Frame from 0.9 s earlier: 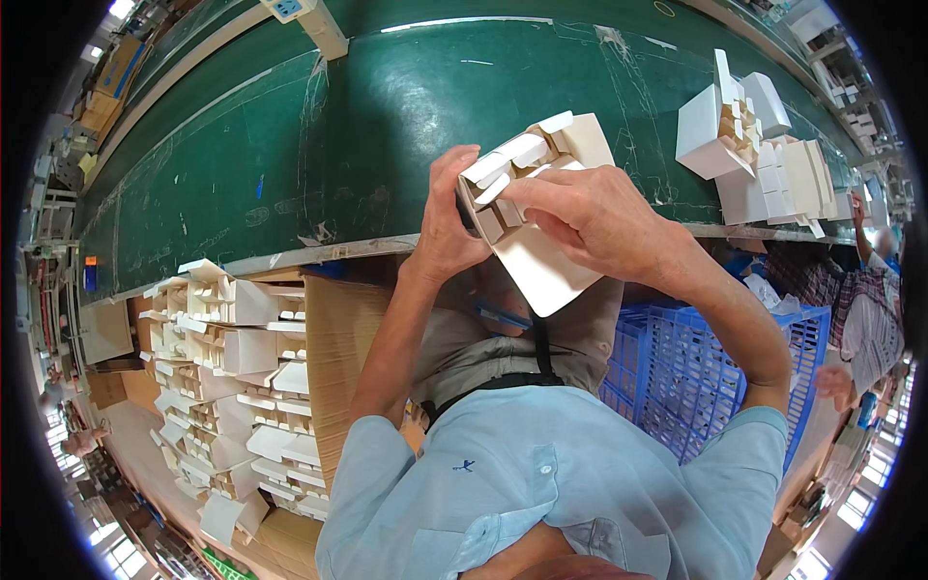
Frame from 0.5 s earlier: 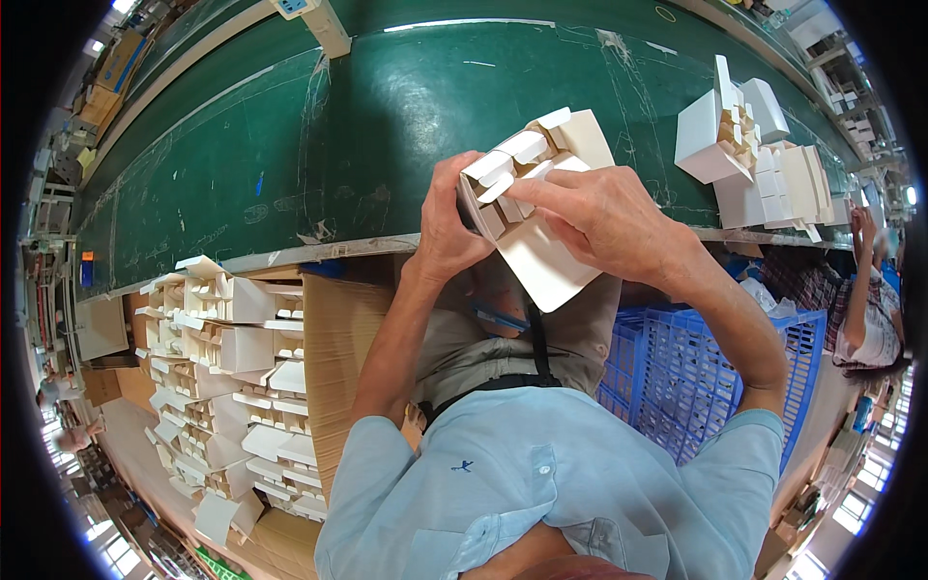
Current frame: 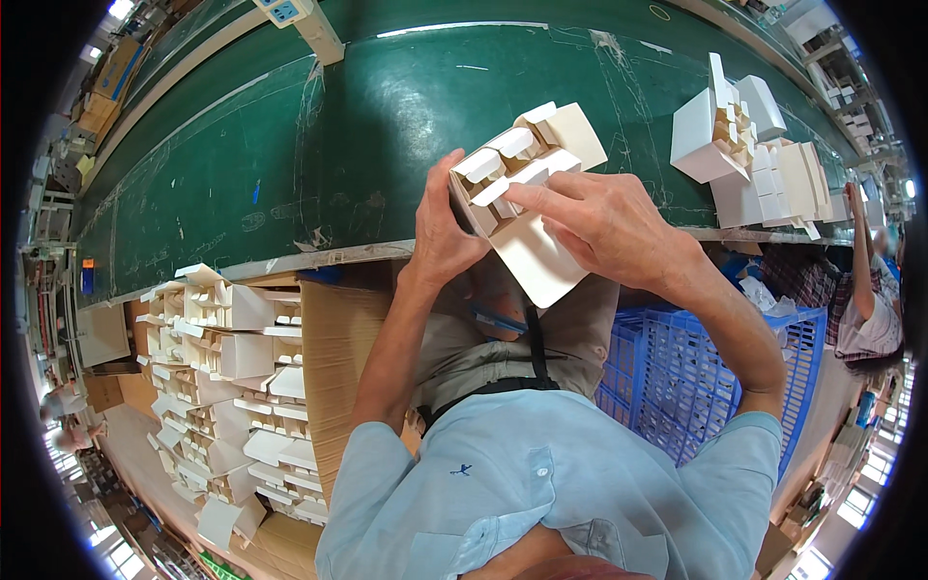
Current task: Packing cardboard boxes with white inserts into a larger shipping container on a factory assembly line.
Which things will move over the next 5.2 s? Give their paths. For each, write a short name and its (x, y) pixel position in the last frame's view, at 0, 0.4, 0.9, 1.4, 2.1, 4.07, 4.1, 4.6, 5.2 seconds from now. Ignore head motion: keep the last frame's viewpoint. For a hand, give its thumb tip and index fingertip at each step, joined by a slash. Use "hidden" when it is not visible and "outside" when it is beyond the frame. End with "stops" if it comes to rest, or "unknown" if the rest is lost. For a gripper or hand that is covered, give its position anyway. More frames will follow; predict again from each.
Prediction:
white carton with dividers and open lid: (522, 188) (511, 188) (499, 190) (498, 187) (418, 179) (219, 368) (225, 371) (238, 361) (230, 340)
left hand: (506, 224)/(455, 153) (508, 227)/(450, 151) (505, 231)/(442, 148) (489, 228)/(427, 150) (401, 271)/(296, 232) (277, 411)/(272, 401) (278, 414)/(272, 404) (274, 428)/(260, 418) (265, 402)/(259, 398)
right hand: (555, 224)/(513, 192) (562, 238)/(547, 217) (564, 242)/(563, 231) (560, 237)/(560, 225) (584, 188)/(572, 164) (215, 417)/(203, 372) (221, 422)/(210, 379) (243, 411)/(228, 370) (388, 311)/(346, 268)

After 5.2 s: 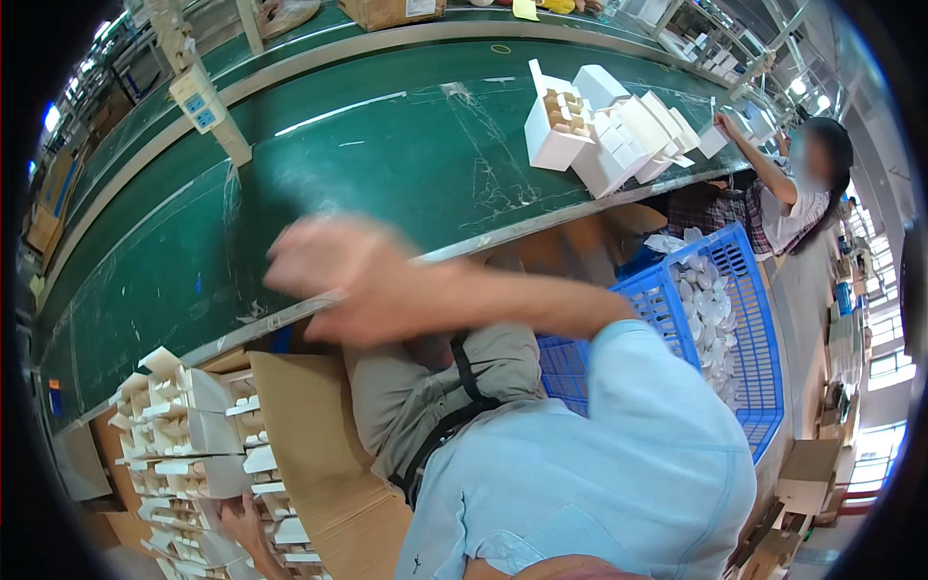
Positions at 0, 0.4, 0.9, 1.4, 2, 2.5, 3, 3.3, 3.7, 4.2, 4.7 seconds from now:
white carton with dividers and open lid: (557, 125) (537, 123) (303, 200) (208, 560) (232, 556) (202, 518) (222, 532) (222, 532) (222, 532) (222, 532) hidden
white carton with raised flaps: (619, 148) (619, 148) (619, 148) (619, 148) (619, 148) (619, 148) (619, 148) (596, 146) (600, 123) (188, 461) outside
left hand: (245, 494)/(238, 492) (251, 525)/(239, 523) (256, 534)/(249, 531) (279, 548)/(276, 544) (280, 536)/(245, 525) (262, 506)/(246, 506) (262, 516)/(259, 516) (267, 535)/(268, 535) (268, 552)/(253, 547) (292, 548)/(269, 528) (286, 543)/(261, 533)
right hand: (319, 326)/(279, 281) (570, 145)/(559, 123) (371, 155)/(364, 147) (215, 527)/(214, 534) (263, 527)/(257, 534) (241, 497)/(232, 505) (460, 210)/(445, 179) (604, 157)/(622, 125) (603, 117)/(609, 100) (183, 403)/(170, 383) outside

